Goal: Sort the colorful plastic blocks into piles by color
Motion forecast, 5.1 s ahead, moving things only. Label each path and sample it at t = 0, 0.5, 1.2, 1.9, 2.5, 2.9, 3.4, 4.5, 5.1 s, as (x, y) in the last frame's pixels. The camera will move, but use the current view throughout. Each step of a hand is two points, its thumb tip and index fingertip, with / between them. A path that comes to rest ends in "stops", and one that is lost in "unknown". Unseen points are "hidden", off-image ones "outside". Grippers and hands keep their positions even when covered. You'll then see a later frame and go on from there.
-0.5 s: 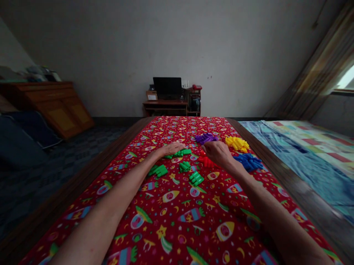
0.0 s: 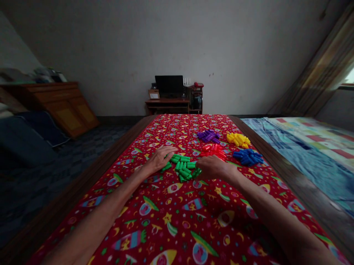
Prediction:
green plastic block: (196, 173) (212, 174) (243, 177) (243, 177) (243, 177) (243, 177) hidden hidden hidden
green plastic block: (185, 174) (186, 174) (191, 174) (198, 179) (221, 174) (225, 177) (231, 181) hidden hidden
small green plastic block: (191, 166) (192, 164) (192, 164) (192, 164) (192, 164) (192, 164) (219, 162) hidden hidden
small green plastic block: (185, 159) (186, 159) (186, 159) (186, 159) (186, 159) (186, 159) (186, 159) (213, 166) (233, 169)
left hand: (174, 154)/(178, 153) (167, 153)/(172, 151) stops
right hand: (196, 176)/(199, 171) (237, 174)/(239, 173) (189, 180)/(188, 179) (225, 172)/(224, 173) (217, 177)/(214, 175) (206, 170)/(206, 170) (222, 166)/(220, 167) (213, 170)/(208, 165) (198, 175)/(195, 173)

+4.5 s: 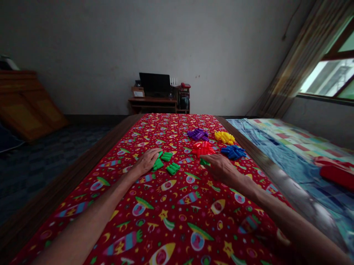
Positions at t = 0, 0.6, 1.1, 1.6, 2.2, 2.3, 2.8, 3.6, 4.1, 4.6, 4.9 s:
small green plastic block: (205, 162) (222, 163) hidden hidden hidden hidden hidden hidden hidden hidden hidden
green plastic block: (173, 169) (173, 169) (210, 159) (220, 161) hidden hidden hidden hidden hidden hidden hidden
green plastic block: (166, 157) (166, 157) (166, 157) (166, 157) (180, 160) (201, 165) hidden hidden hidden hidden hidden
green plastic block: (158, 164) (158, 164) (158, 164) (158, 164) (158, 164) (158, 164) (158, 164) (174, 168) (228, 162) hidden hidden
green plastic block: hidden hidden hidden hidden (160, 154) (160, 154) (156, 156) (154, 167) (154, 167) (153, 166) (164, 170)
left hand: (158, 154)/(162, 151) (158, 154)/(162, 152) (158, 154)/(162, 152) (158, 154)/(162, 151) (157, 154)/(161, 151) (157, 154)/(162, 151) (154, 150)/(157, 142) (156, 154)/(161, 146) (156, 154)/(161, 150) (153, 149)/(158, 145) (155, 151)/(160, 149)
right hand: (205, 165)/(199, 161) (191, 171)/(188, 169) (207, 163)/(203, 161) (212, 161)/(207, 155) (181, 164)/(179, 164) (200, 167)/(198, 167) (176, 165)/(174, 166) (176, 168)/(178, 165) (228, 158)/(233, 165) (157, 173)/(158, 169) (166, 177)/(160, 168)

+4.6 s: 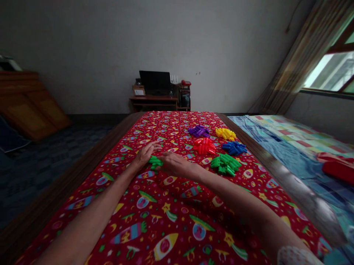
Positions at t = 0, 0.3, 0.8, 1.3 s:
green plastic block: (155, 163) (167, 166) (191, 169) (212, 168)
small green plastic block: (153, 158) (158, 158) (175, 160) (176, 159)
left hand: (155, 146)/(160, 142) (157, 147)/(162, 146) (177, 163)/(178, 159) (177, 163)/(178, 158)
right hand: (159, 168)/(161, 165) (168, 173)/(163, 164) (191, 173)/(187, 166) (210, 177)/(206, 175)

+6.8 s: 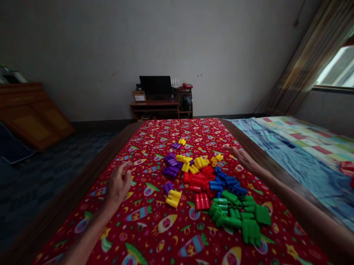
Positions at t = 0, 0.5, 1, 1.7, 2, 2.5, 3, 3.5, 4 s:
pile of purple blocks: (172, 166) (172, 166) (156, 167) hidden hidden hidden hidden hidden hidden
pile of yellow blocks: (194, 163) (194, 163) (166, 156) hidden hidden hidden hidden hidden hidden
pile of blue blocks: (227, 183) (226, 181) (190, 176) (181, 181) hidden hidden hidden hidden hidden
pile of red blocks: (199, 181) (199, 181) (174, 163) (170, 186) hidden hidden hidden hidden hidden
pile of green blocks: (240, 213) (228, 201) (190, 182) (151, 181) (145, 179) hidden hidden hidden hidden
left hand: (132, 170)/(133, 162) (266, 241)/(264, 233) (184, 184)/(188, 178) (212, 199)/(212, 197) (180, 176)/(181, 170) (137, 166)/(139, 154) (147, 174)/(145, 159) (137, 146)/(141, 148) (146, 222)/(155, 194)
right hand: (231, 149)/(221, 150) (229, 150)/(221, 150) (175, 142)/(165, 147) (163, 145)/(162, 153) (182, 152)/(179, 153) (161, 151)/(158, 146) (146, 159)/(143, 154) (142, 184)/(134, 172) (151, 151)/(151, 156)

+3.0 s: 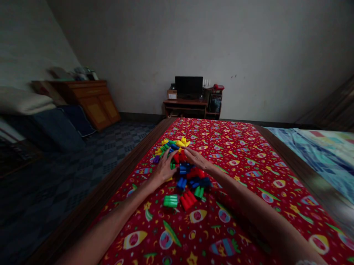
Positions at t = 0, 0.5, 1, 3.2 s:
left hand: (178, 165)/(178, 151) (172, 138)/(174, 142) (179, 207)/(188, 185) (194, 148)/(194, 149)
right hand: (183, 152)/(178, 147) (174, 173)/(169, 161) (185, 145)/(183, 150) (256, 165)/(252, 162)

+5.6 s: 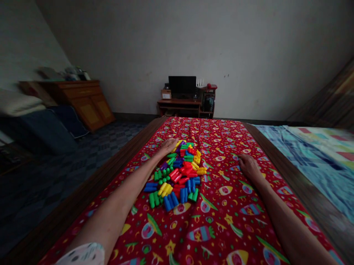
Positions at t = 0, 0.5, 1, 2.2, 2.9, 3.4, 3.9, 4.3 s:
left hand: (183, 143)/(182, 141) (204, 168)/(211, 161) (175, 211)/(174, 172) (154, 156)/(154, 150) (211, 252)/(232, 236) (202, 154)/(210, 149) (202, 149)/(204, 150) (207, 188)/(214, 176)
right hand: (239, 159)/(235, 157) (240, 159)/(235, 158) (239, 158)/(235, 158) (240, 159)/(235, 158) (239, 159)/(235, 159) (216, 155)/(209, 153) (214, 159)/(205, 156) (218, 157)/(213, 152)

